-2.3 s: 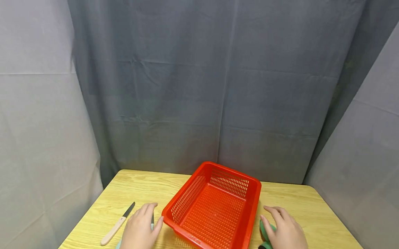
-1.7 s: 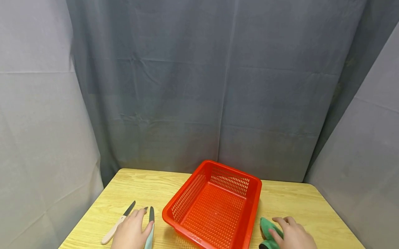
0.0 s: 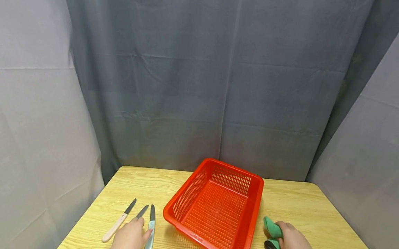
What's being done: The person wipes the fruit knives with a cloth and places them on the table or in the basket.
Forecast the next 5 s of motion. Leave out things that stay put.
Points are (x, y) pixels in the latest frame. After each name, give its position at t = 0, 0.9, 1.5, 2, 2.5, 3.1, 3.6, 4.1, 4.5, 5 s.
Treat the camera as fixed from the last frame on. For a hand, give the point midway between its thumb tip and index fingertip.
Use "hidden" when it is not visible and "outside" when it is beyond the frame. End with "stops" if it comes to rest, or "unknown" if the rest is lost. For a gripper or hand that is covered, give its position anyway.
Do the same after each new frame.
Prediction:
light blue-handled fruit knife: (152, 226) (152, 226) (152, 225) (152, 226) (153, 224) (150, 221) (146, 207) (149, 198) (151, 196) (157, 194)
green cloth with black edge: (273, 232) (280, 220) (281, 217) (281, 216) (281, 216) (281, 216) (281, 215) (280, 214) (280, 212) (278, 208)
left hand: (156, 227) (160, 228) (161, 229) (162, 229) (160, 231) (156, 224) (152, 212) (154, 204) (157, 202) (162, 200)
right hand: (279, 230) (286, 211) (288, 209) (290, 208) (289, 208) (289, 208) (290, 207) (289, 206) (289, 203) (286, 197)

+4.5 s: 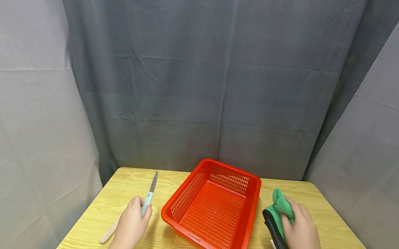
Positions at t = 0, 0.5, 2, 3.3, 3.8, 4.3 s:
light blue-handled fruit knife: (149, 197) (154, 195) (176, 194) (193, 202) (196, 204) (200, 205)
green cloth with black edge: (277, 211) (275, 207) (257, 198) (238, 202) (232, 205) (228, 207)
left hand: (155, 203) (160, 200) (181, 200) (195, 205) (197, 207) (200, 209)
right hand: (286, 202) (283, 196) (265, 185) (246, 194) (239, 200) (234, 202)

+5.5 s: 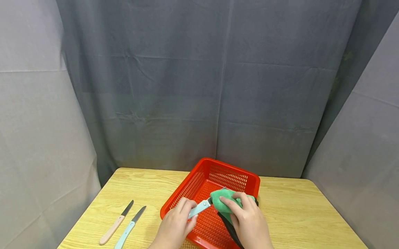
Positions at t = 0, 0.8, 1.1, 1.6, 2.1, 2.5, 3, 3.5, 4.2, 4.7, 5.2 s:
green cloth with black edge: (227, 205) (235, 201) (233, 201) (228, 204) (223, 206) (225, 206) (231, 203) (236, 200) (222, 208) (222, 208) (229, 204)
right hand: (230, 203) (242, 196) (240, 197) (231, 202) (227, 206) (230, 203) (237, 199) (242, 196) (228, 205) (227, 206) (234, 201)

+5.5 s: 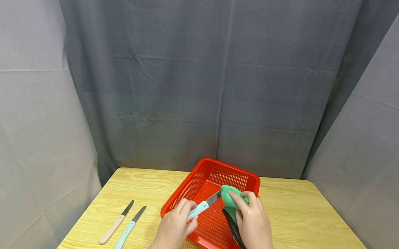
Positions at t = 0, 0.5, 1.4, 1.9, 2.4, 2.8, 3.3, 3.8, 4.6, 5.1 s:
light blue-handled fruit knife: (202, 206) (200, 204) (203, 207) (204, 208) (198, 204) (194, 199) (196, 200) stops
green cloth with black edge: (233, 203) (230, 202) (224, 207) (233, 202) (234, 199) (233, 199) (226, 204) (221, 208) (231, 203) (227, 203)
left hand: (201, 210) (200, 208) (201, 211) (202, 211) (199, 208) (196, 203) (197, 202) (199, 206) stops
right hand: (238, 199) (237, 199) (230, 203) (239, 198) (242, 195) (241, 195) (232, 200) (225, 206) (237, 198) (234, 201)

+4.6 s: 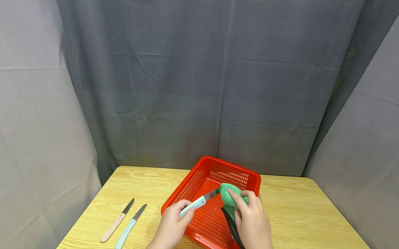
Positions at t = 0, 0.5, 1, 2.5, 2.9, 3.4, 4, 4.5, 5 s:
green cloth with black edge: (232, 201) (228, 202) (221, 207) (225, 203) (220, 208) (221, 207) (229, 203) (232, 202) (232, 200)
right hand: (238, 197) (235, 199) (227, 204) (232, 201) (225, 206) (226, 205) (235, 200) (238, 198) (239, 198)

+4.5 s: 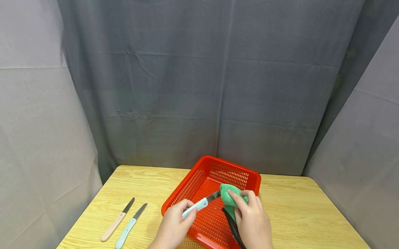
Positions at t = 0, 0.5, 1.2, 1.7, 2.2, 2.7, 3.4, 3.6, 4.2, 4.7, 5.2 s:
light blue-handled fruit knife: (201, 204) (197, 201) (197, 200) (196, 198) (196, 198) (200, 202) (203, 208) (202, 215) (204, 210) stops
green cloth with black edge: (232, 201) (232, 200) (233, 199) (238, 197) (248, 194) (250, 193) (250, 193) (250, 193) (249, 193) (241, 196) (245, 195)
left hand: (203, 208) (200, 205) (199, 204) (198, 202) (197, 201) (202, 204) (205, 208) (206, 207) (196, 197) (175, 194) (151, 210)
right hand: (238, 197) (239, 197) (240, 196) (245, 192) (253, 189) (255, 188) (256, 188) (256, 188) (255, 188) (248, 191) (252, 189)

